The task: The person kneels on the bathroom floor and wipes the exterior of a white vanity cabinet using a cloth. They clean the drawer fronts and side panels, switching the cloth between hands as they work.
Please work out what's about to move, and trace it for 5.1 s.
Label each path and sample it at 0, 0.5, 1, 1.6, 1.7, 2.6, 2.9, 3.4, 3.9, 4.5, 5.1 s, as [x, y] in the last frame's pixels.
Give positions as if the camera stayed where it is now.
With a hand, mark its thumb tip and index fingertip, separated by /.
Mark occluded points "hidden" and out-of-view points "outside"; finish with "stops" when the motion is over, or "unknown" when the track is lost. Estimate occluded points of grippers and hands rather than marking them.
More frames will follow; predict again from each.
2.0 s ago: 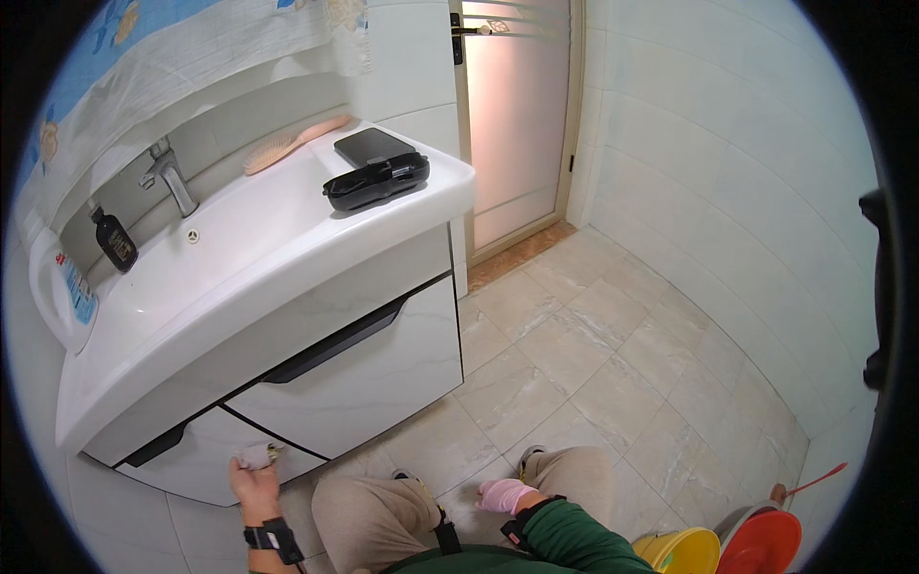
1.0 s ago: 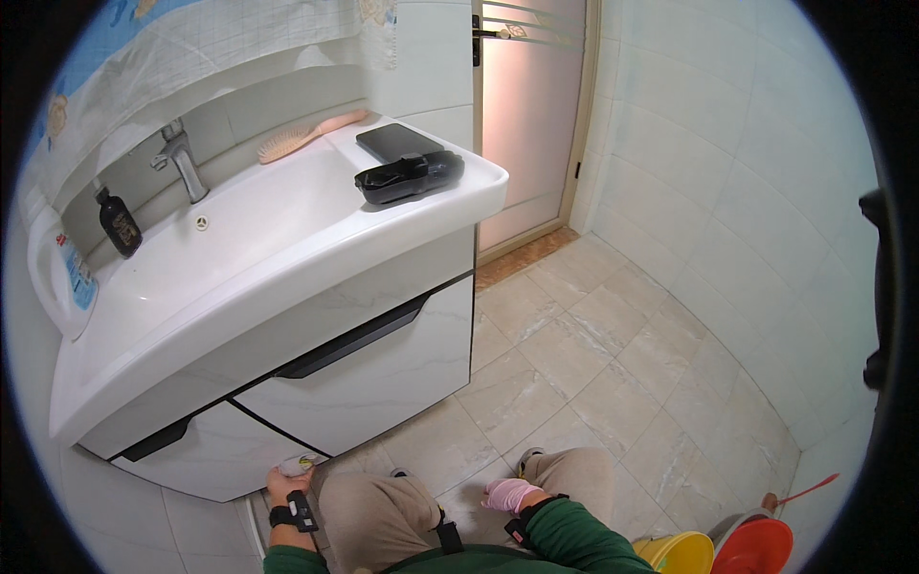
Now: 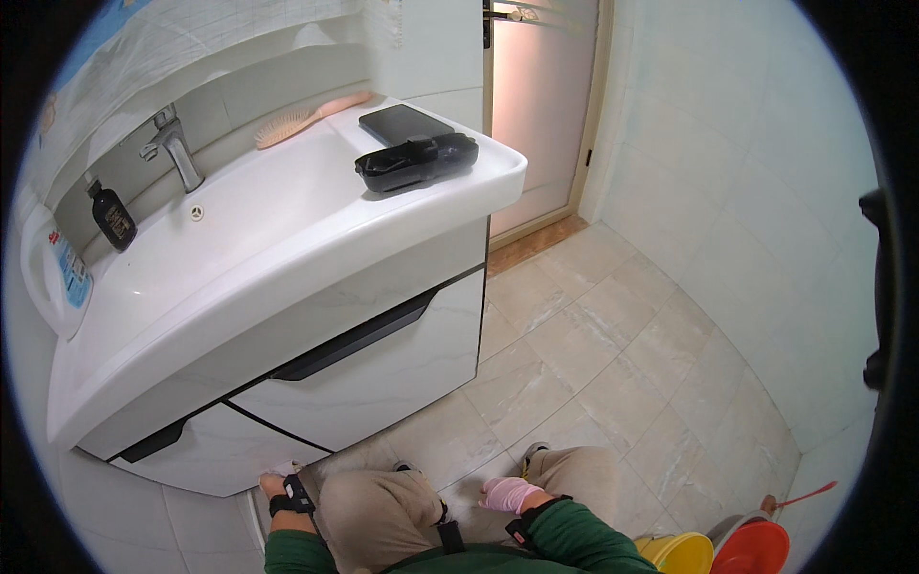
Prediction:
gray and yellow cleaning cloth: [284, 469] [315, 448] [217, 461] [296, 445] [257, 452] [302, 430] [345, 404] [235, 433] [337, 402] [278, 416] [443, 354]
left hand: [284, 474]/[277, 480] [295, 445]/[307, 433] [192, 449]/[199, 448] [306, 451]/[286, 455] [273, 456]/[256, 458] [280, 427]/[291, 418] [322, 400]/[340, 386] [214, 427]/[229, 419] [308, 386]/[321, 380] [253, 408]/[265, 398] [417, 335]/[427, 329]
right hand: [480, 503]/[484, 495] [470, 510]/[471, 498] [490, 445]/[488, 435] [487, 464]/[487, 457] [490, 466]/[491, 458] [491, 465]/[491, 455] [500, 463]/[500, 457] [505, 463]/[505, 459] [499, 465]/[503, 457] stops

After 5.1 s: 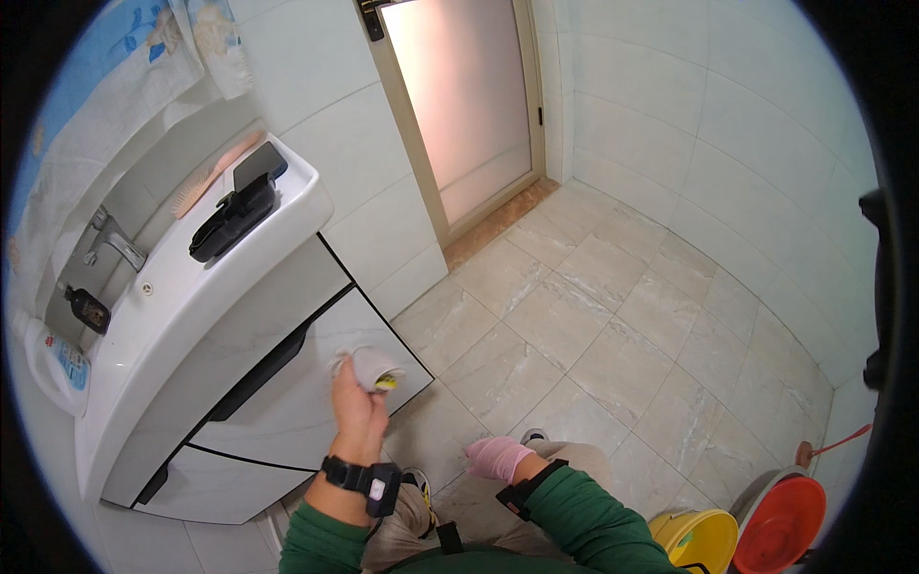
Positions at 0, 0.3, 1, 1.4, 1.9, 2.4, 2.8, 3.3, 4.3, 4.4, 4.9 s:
gray and yellow cleaning cloth: [375, 369] [366, 386] [345, 430] [414, 379] [303, 464] [422, 384] [381, 424] [312, 458] [359, 450] [371, 440] [437, 391]
left hand: [344, 355]/[355, 348] [337, 373]/[347, 365] [320, 420]/[329, 416] [389, 367]/[400, 362] [279, 457]/[289, 450] [398, 376]/[410, 372] [360, 417]/[370, 413] [291, 451]/[297, 444] [366, 459]/[348, 457] [375, 452]/[361, 448] [424, 382]/[432, 375]

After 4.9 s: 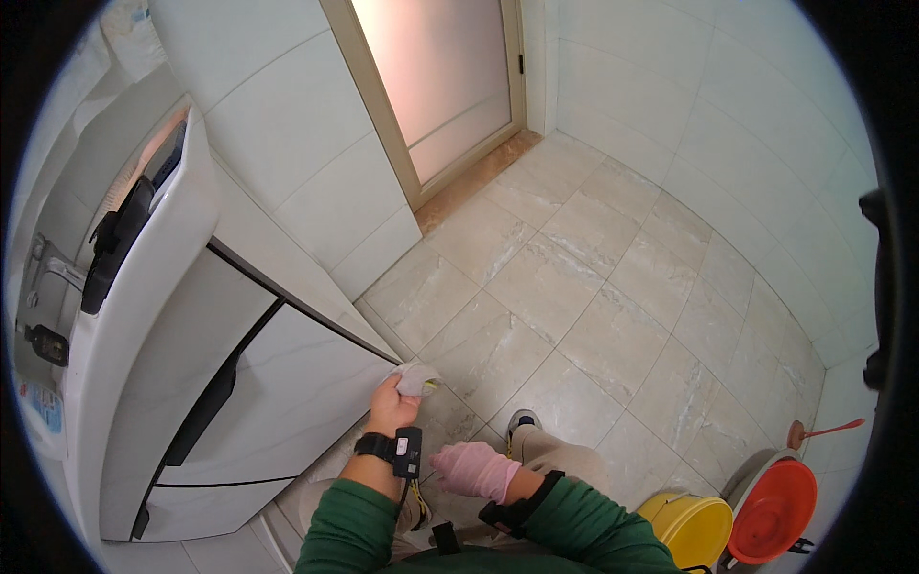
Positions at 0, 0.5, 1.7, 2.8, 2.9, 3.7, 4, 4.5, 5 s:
gray and yellow cleaning cloth: [415, 380] [412, 410] [409, 475] [433, 415] [430, 414] [354, 337] [347, 326] [335, 318] [403, 374]
left hand: [399, 371]/[408, 362] [404, 410]/[404, 385] [412, 466]/[412, 447] [311, 503]/[306, 492] [311, 504]/[306, 494] stops
right hand: [442, 481]/[445, 471] [443, 468]/[450, 459] [420, 501]/[399, 442] [425, 425]/[428, 392] [421, 421]/[425, 385] [355, 349]/[360, 296] [361, 338]/[354, 284] [341, 339]/[337, 279] [405, 375]/[402, 346]

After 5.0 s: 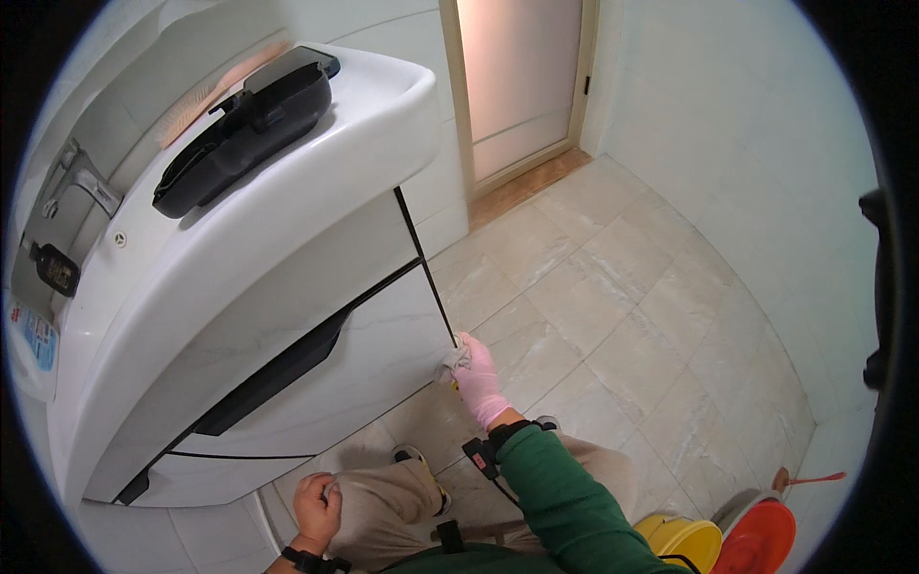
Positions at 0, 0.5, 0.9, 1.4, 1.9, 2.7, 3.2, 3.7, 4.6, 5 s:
gray and yellow cleaning cloth: [454, 363] [453, 356] [446, 333] [450, 351] [447, 313] [427, 257] [408, 232] [412, 234] [404, 227] [432, 276]
right hand: [456, 364]/[458, 335] [457, 361]/[460, 334] [442, 338]/[444, 303] [452, 349]/[455, 317] [442, 323]/[440, 276] [414, 252]/[426, 214] [412, 216]/[416, 196] [415, 222]/[418, 201] [414, 204]/[410, 173] [427, 272]/[428, 228]

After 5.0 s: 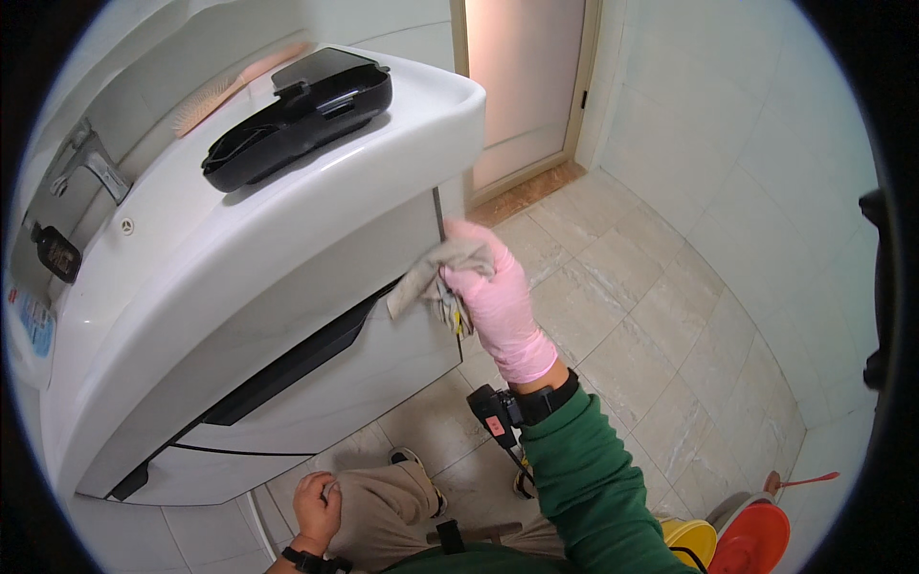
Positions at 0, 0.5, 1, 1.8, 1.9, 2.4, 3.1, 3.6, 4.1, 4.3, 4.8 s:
gray and yellow cleaning cloth: [447, 273] [459, 358] [448, 310] [448, 332] [450, 341] [443, 383] [412, 401] [436, 387] [439, 383] [410, 402] [422, 392]
right hand: [443, 269]/[444, 228] [455, 350]/[452, 329] [449, 313]/[442, 284] [452, 330]/[447, 307] [452, 336]/[447, 313] [450, 364]/[451, 353] [419, 385]/[417, 382] [439, 372]/[433, 377] [446, 367]/[438, 373] [416, 386]/[415, 385] [428, 374]/[428, 368]

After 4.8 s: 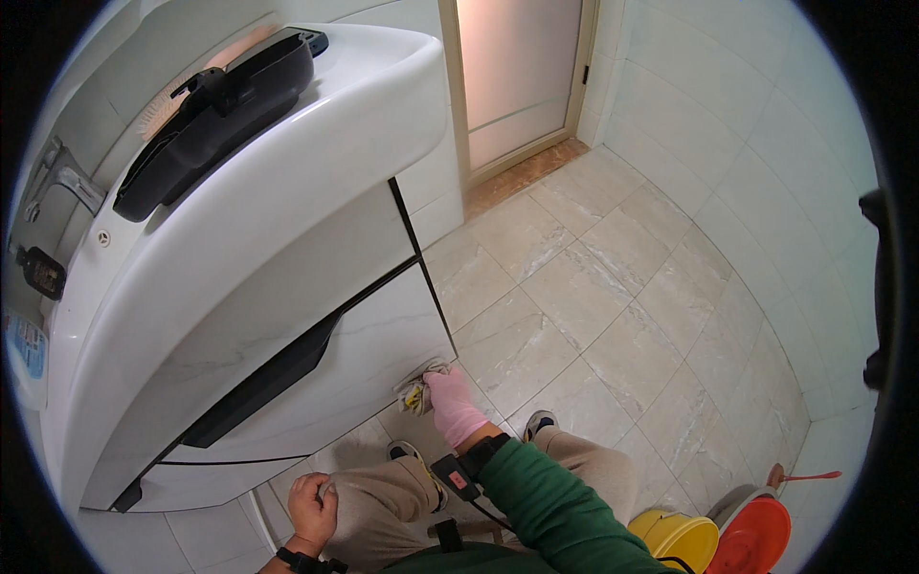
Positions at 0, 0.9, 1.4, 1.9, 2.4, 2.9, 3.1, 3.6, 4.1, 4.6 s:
gray and yellow cleaning cloth: [416, 389] [443, 346] [438, 338] [435, 329] [429, 309] [440, 344] [434, 328] [424, 293] [448, 332] [417, 376]
right hand: [423, 370]/[423, 364] [443, 334]/[446, 295] [446, 331]/[445, 294] [441, 326]/[437, 292] [430, 311]/[426, 273] [443, 336]/[444, 308] [439, 329]/[437, 296] [417, 315]/[426, 269] [438, 345]/[451, 301] [421, 379]/[435, 345]

